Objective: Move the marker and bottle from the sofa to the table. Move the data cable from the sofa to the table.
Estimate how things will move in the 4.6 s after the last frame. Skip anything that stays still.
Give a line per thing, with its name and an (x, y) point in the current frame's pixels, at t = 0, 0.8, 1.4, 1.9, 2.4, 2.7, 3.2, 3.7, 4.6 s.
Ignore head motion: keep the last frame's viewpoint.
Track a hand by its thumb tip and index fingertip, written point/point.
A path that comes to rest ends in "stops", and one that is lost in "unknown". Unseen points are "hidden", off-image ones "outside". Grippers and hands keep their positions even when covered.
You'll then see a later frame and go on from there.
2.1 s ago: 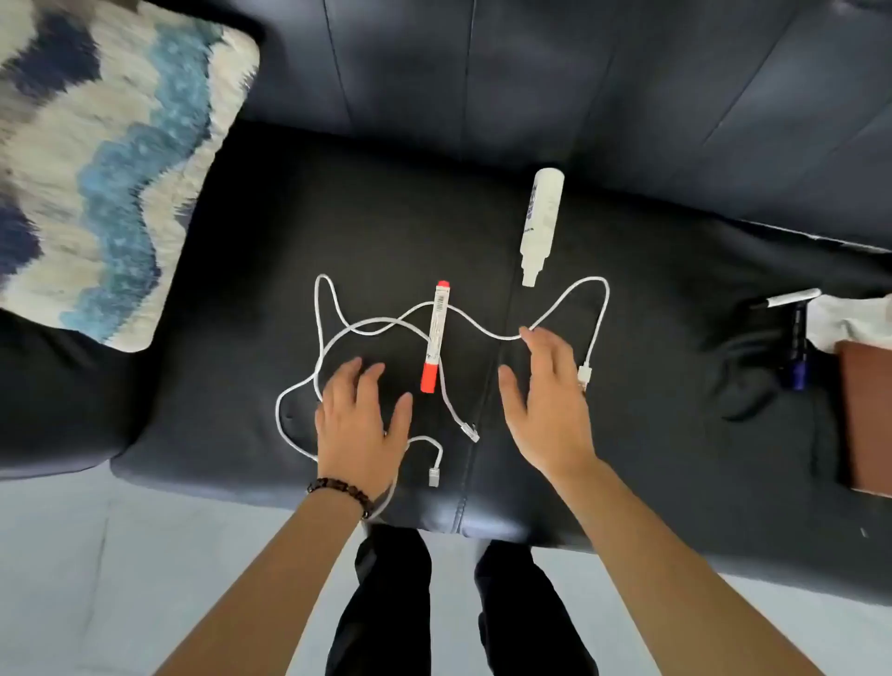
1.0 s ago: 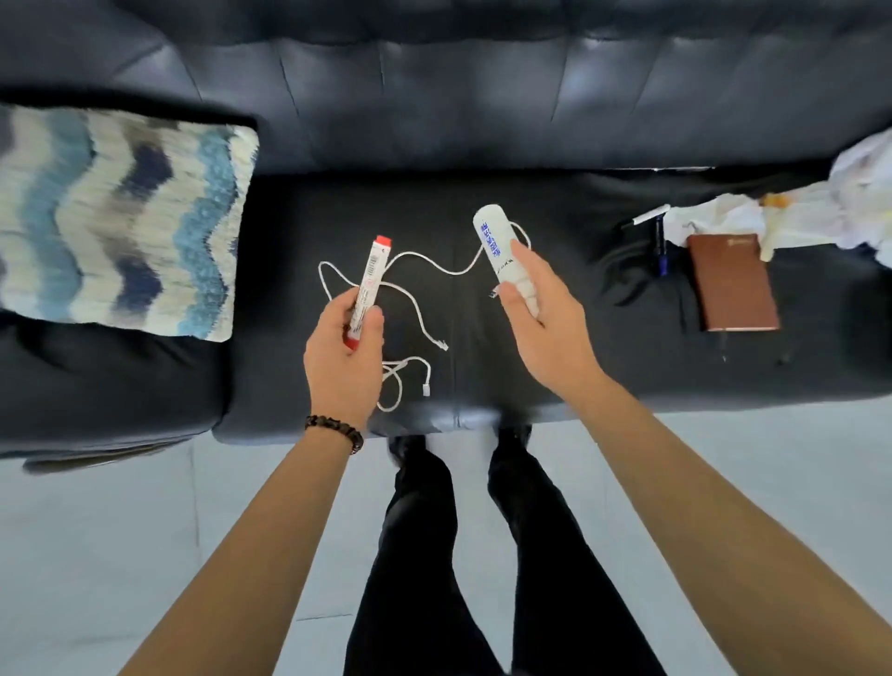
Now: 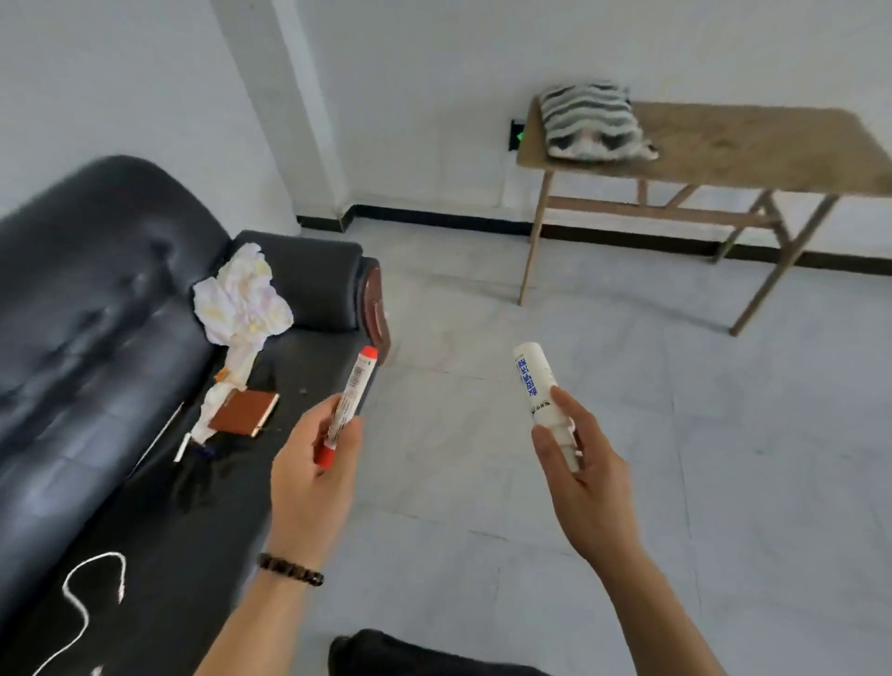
red-capped white marker: (347, 406) (776, 124) outside outside (870, 81) (835, 100) (824, 107) stops
small white bottle: (545, 403) outside outside outside outside (869, 95) (843, 105) stops
left hand: (358, 419)/(356, 401) (768, 143)/(768, 133) outside outside (867, 88)/(861, 92) (834, 105)/(828, 110) (826, 118)/(817, 119) (847, 87)/(826, 92) outside
right hand: (540, 432)/(547, 393) outside outside outside outside (871, 99)/(866, 99) (847, 114)/(840, 109) (885, 94)/(878, 90) outside

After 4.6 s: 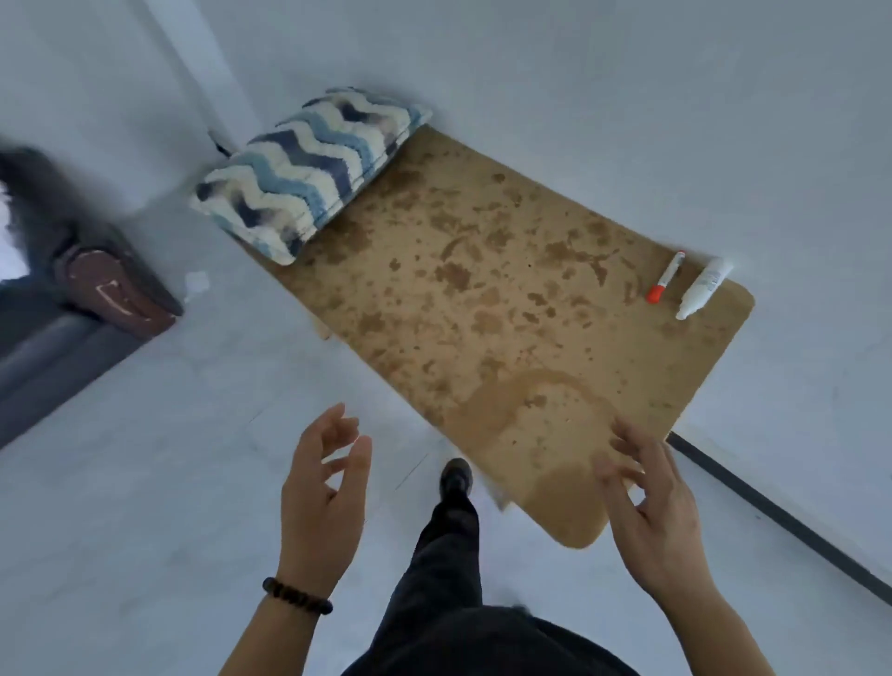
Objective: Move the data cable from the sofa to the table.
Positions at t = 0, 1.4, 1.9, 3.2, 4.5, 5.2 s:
left hand: (363, 440)/(353, 410) outside outside outside outside outside
right hand: (604, 456)/(608, 426) outside outside outside outside outside

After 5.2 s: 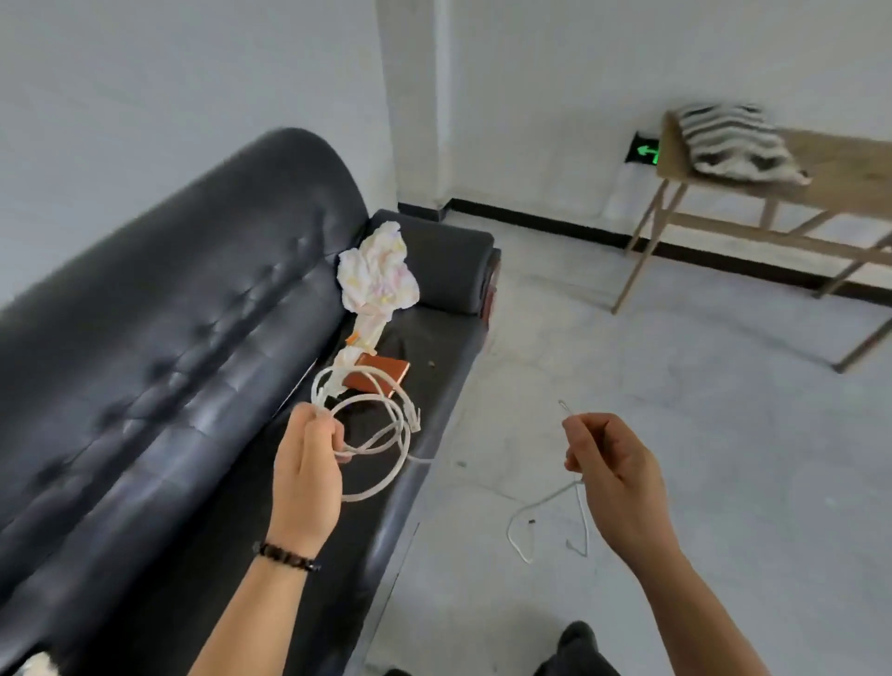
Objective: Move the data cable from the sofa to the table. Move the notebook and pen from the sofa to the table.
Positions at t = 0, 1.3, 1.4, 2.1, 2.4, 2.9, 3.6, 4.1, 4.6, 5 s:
coiled white network cable: (369, 422) outside outside outside outside outside outside outside hidden hidden
thin white USB cable: (569, 488) outside outside outside outside outside outside outside hidden hidden
left hand: (331, 422)/(338, 441) outside outside outside outside outside outside outside outside outside
right hand: (572, 423)/(566, 438) outside outside outside outside outside outside outside outside outside

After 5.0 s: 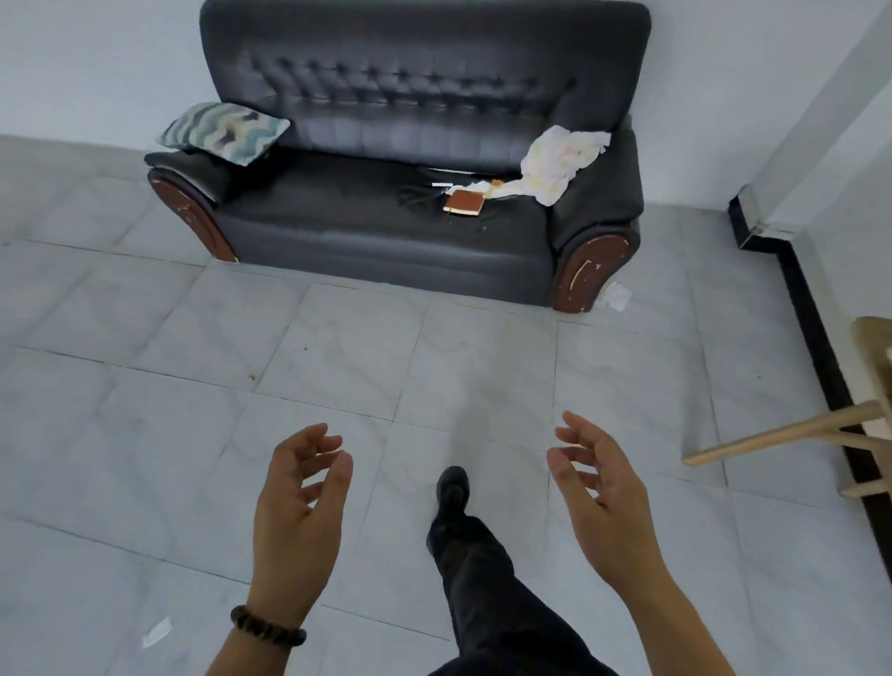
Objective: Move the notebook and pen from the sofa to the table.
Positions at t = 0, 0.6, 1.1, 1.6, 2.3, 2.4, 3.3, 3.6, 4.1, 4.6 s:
brown notebook: (464, 202) (464, 202) (464, 202) (464, 202) (464, 202) (464, 202) (464, 103) (471, 12) (474, 87) (603, 237)
blue-capped black marker pen: hidden (441, 196) (441, 196) (441, 196) (441, 196) (441, 196) (425, 82) outside (509, 39) (646, 180)
left hand: (345, 457)/(332, 431) (279, 147)/(269, 130) (341, 37)/(340, 25) (412, 55)/(413, 50) (448, 187)/(438, 187) (447, 195)/(436, 195) (418, 75)/(420, 80) outside (484, 20)/(491, 36) (623, 160)/(624, 166)
right hand: (555, 455)/(561, 419) (390, 147)/(395, 133) (413, 58)/(425, 47) (459, 71)/(467, 64) (458, 190)/(483, 193) (451, 197)/(481, 197) (467, 92)/(478, 98) (473, 1)/(486, 1) (474, 84)/(487, 83) (599, 243)/(618, 260)

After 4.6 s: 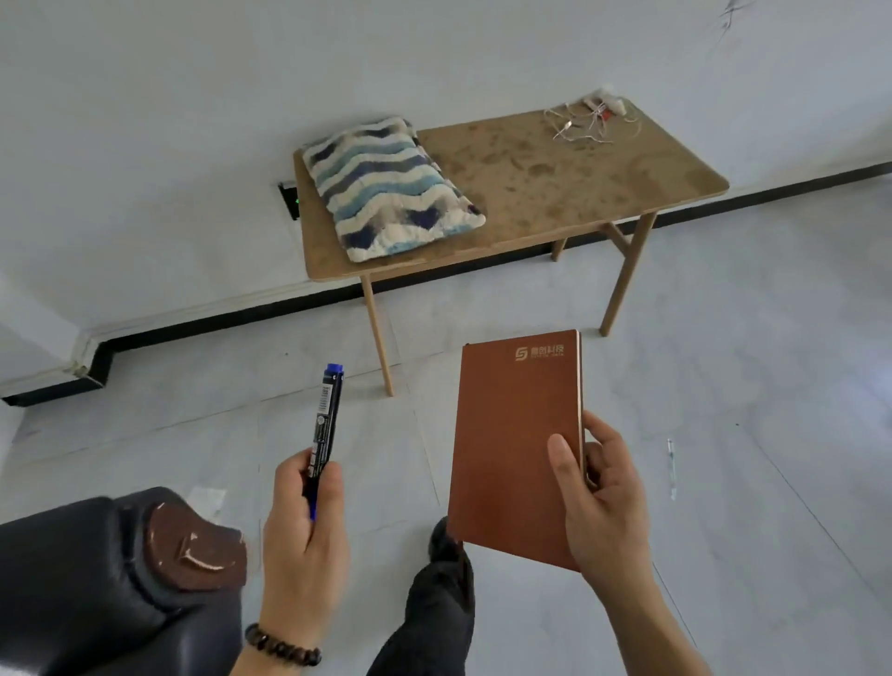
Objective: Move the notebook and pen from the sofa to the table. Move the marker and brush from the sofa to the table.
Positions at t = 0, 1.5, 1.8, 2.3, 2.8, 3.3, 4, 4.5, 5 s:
brown notebook: (517, 446) (704, 66) (657, 62) (612, 106) stops
blue-capped black marker pen: (323, 435) (611, 84) (595, 102) (578, 121) (565, 125) stops
left hand: (331, 469)/(335, 465) (632, 74)/(627, 79) (613, 91)/(610, 93) (599, 108)/(588, 113) (631, 65)/(620, 71) (695, 73)/(680, 75) outside outside outside
right hand: (556, 441)/(567, 413) (723, 56)/(726, 51) (674, 49)/(670, 51) (628, 99)/(625, 109) (662, 72)/(655, 74) (707, 67)/(692, 67) (851, 223)/(798, 227) (749, 524)/(707, 527) outside

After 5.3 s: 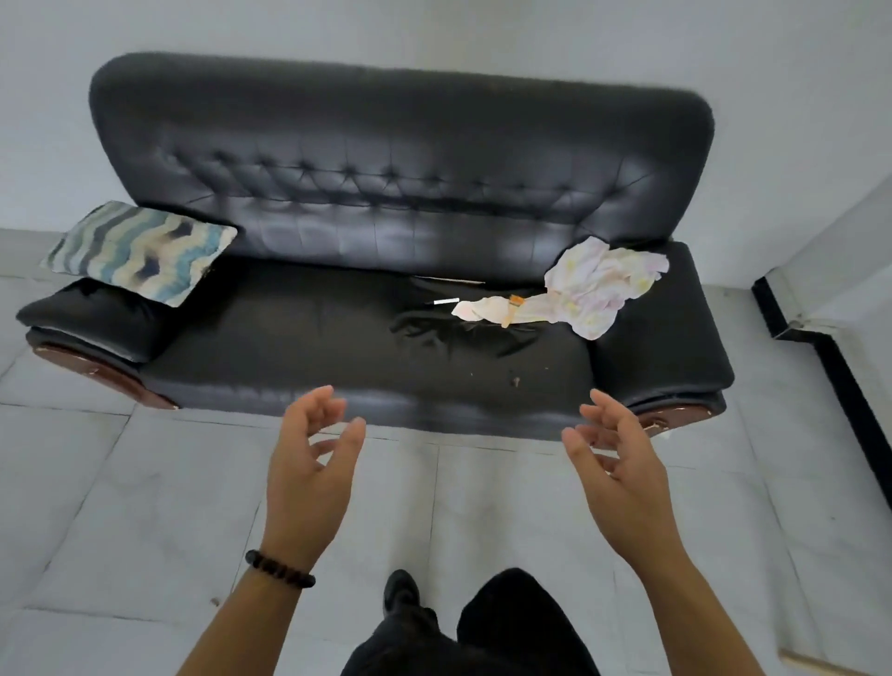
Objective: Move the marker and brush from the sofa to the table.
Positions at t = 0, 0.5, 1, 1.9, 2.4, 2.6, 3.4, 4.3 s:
black-capped white marker: (443, 301) (443, 301) (443, 301) (456, 238) (449, 84) (467, 127) outside hidden
wooden brush with orange bristles: (511, 309) (511, 309) (511, 309) (521, 251) (575, 121) (600, 186) outside hidden
left hand: (356, 423)/(339, 393) (467, 240)/(460, 223) (462, 281)/(455, 271) (457, 242)/(455, 237) (447, 101)/(446, 77) (463, 145)/(465, 126) outside unknown
right hand: (570, 435)/(588, 395) (564, 262)/(577, 246) (517, 282)/(527, 275) (512, 261)/(511, 261) (555, 143)/(558, 141) (571, 206)/(571, 197) outside unknown

